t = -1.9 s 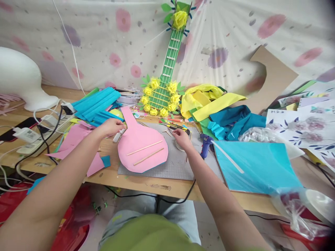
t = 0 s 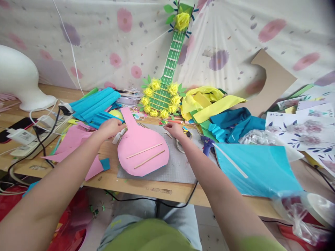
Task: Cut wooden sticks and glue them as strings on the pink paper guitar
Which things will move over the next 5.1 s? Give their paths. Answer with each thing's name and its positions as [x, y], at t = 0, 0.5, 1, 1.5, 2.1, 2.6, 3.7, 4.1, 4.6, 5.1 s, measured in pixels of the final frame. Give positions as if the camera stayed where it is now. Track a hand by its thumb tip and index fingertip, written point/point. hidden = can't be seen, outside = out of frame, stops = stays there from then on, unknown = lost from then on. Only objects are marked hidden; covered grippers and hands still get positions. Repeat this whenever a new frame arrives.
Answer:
thin wooden stick: hidden hidden hidden [151, 126] [143, 141] [143, 142] stops
left hand: [127, 126]/[120, 132] [126, 123]/[124, 129] [128, 121]/[127, 118] [147, 134]/[145, 137] [135, 146]/[134, 146] [136, 146]/[135, 146] [135, 148]/[132, 146] [134, 148]/[130, 148] stops
right hand: [164, 128]/[164, 129] [152, 132]/[153, 131] [157, 126]/[155, 126] [151, 124]/[153, 126] [157, 136]/[156, 137] [158, 137]/[157, 138] [160, 137]/[159, 137] stops

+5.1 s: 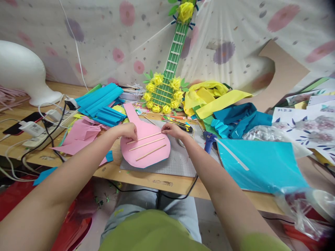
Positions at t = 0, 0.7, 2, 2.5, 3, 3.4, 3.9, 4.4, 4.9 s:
thin wooden stick: [145, 137] [145, 138] [145, 137] [145, 136] [149, 124] [150, 125] [147, 133] [146, 137] [145, 136]
left hand: [137, 141]/[131, 142] [136, 141]/[131, 141] [133, 141]/[130, 140] [135, 139]/[131, 139] [129, 112]/[135, 118] [134, 116]/[138, 120] [133, 136]/[134, 135] [136, 140]/[133, 140] [136, 141]/[132, 141]

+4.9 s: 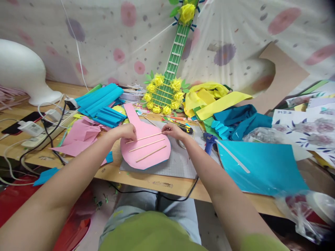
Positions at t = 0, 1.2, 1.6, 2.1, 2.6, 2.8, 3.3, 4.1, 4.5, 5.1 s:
white-handled scissors: [181, 144] [181, 144] [181, 144] [181, 144] [180, 137] [179, 136] [177, 130] [158, 130] stops
thin wooden stick: [146, 137] [145, 138] [146, 135] [143, 131] [135, 138] [136, 140] [139, 132] stops
left hand: [137, 141]/[133, 141] [133, 141]/[131, 141] [145, 133]/[144, 133] [159, 131]/[158, 133] [151, 129]/[151, 132] [151, 131]/[150, 134] [151, 122]/[151, 125] stops
right hand: [163, 133]/[162, 133] [162, 134]/[162, 134] [163, 131]/[162, 131] [161, 130]/[162, 131] [186, 139]/[186, 134] [184, 141]/[184, 139] [170, 132]/[176, 127] [154, 139]/[159, 133] [153, 142]/[158, 133] [156, 136]/[159, 133]

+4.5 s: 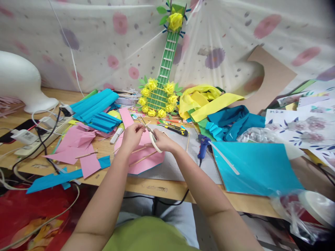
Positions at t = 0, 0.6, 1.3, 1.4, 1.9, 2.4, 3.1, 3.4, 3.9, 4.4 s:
right hand: [147, 146]/[152, 137] [150, 140]/[153, 136] [150, 134]/[154, 133] [150, 133]/[154, 133] [152, 134]/[155, 135] [152, 134]/[154, 135] [153, 135]/[154, 133] [153, 135]/[155, 135] [153, 135]/[155, 133] [152, 133]/[156, 133]

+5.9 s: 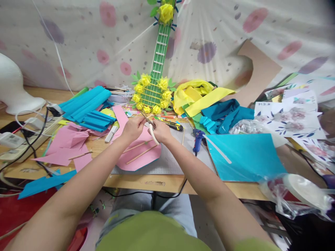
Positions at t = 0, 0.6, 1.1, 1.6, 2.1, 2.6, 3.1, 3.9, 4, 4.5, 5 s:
white-handled scissors: [150, 127] [152, 127] [151, 127] [152, 128] [150, 126] [152, 129] [152, 127] [162, 127] [161, 125] [156, 122] [155, 123]
thin wooden stick: [133, 128] [135, 127] [135, 127] [134, 128] [134, 128] [135, 129] [134, 128] [135, 125] [135, 124] [138, 119] [137, 118]
left hand: [144, 121]/[146, 124] [146, 121]/[148, 124] [146, 122]/[147, 126] [146, 123]/[150, 124] [145, 121]/[147, 123] [144, 125]/[142, 130] [145, 120]/[145, 125] [147, 118]/[147, 122] [148, 116]/[148, 120] [150, 117]/[146, 121] [150, 118]/[140, 119]
right hand: [149, 129]/[151, 128] [151, 129]/[151, 127] [151, 130]/[152, 129] [151, 129]/[152, 126] [150, 128]/[152, 127] [152, 130]/[152, 126] [151, 131]/[153, 128] [160, 129]/[161, 134] [157, 126]/[159, 133] [151, 125]/[156, 128] [150, 125]/[152, 130]

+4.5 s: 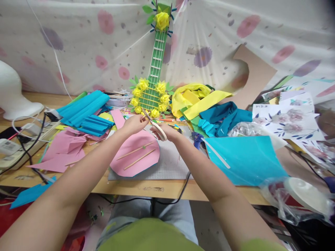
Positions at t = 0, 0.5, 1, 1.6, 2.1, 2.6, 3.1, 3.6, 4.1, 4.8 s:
white-handled scissors: [154, 126] [153, 127] [151, 124] [162, 130] [159, 133] [154, 133] [153, 134] [154, 134] [160, 130] [166, 134]
thin wooden stick: [136, 123] [135, 122] [134, 117] [135, 125] [135, 127] [134, 128] [134, 128] [134, 128] [143, 124] [150, 127]
left hand: [149, 121]/[144, 125] [148, 122]/[138, 124] [149, 117]/[139, 119] [144, 124]/[142, 125] [144, 126]/[146, 126] [144, 126]/[146, 125] [144, 126]/[144, 130] [145, 125]/[146, 129] [152, 122]/[154, 125] [160, 126]/[161, 129]
right hand: [149, 130]/[154, 132] [148, 129]/[150, 134] [146, 124]/[147, 128] [161, 132]/[168, 128] [155, 136]/[161, 134] [149, 136]/[156, 135] [149, 135]/[156, 135] [150, 135]/[157, 136] [155, 130]/[160, 132] [162, 136]/[166, 136]

